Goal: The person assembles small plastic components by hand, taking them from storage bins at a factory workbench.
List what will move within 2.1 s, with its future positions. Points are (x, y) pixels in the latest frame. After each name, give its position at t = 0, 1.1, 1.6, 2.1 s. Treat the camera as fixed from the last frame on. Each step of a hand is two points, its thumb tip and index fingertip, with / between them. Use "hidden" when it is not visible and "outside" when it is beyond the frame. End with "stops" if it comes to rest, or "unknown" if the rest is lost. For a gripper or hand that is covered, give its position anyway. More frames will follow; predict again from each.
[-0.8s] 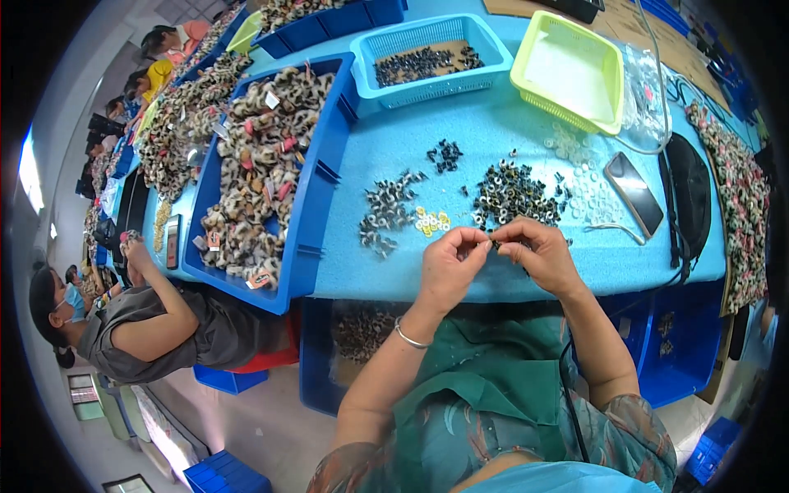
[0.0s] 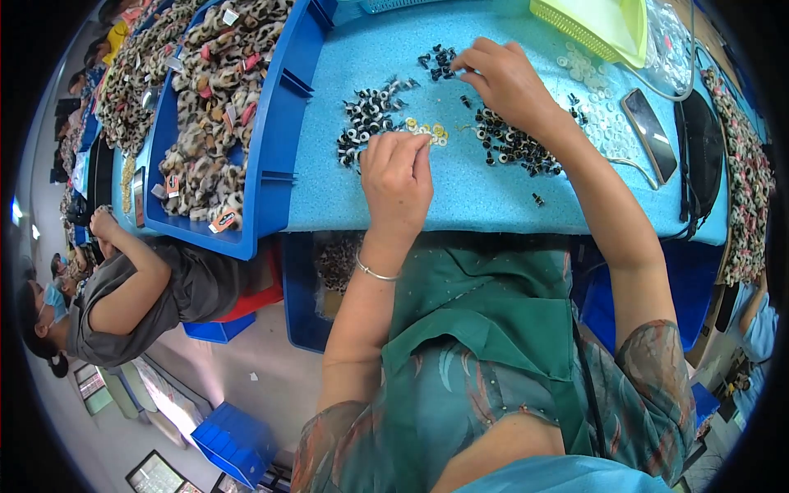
small black plastic toy eye: hidden (429, 108) (435, 152) (439, 162)
left hand: (428, 147)/(427, 141) (400, 134)/(398, 131) (423, 148)/(422, 149) (429, 158)/(433, 152)
right hand: (468, 75)/(461, 66) (427, 122)/(427, 113) (447, 167)/(451, 157) (454, 178)/(446, 161)

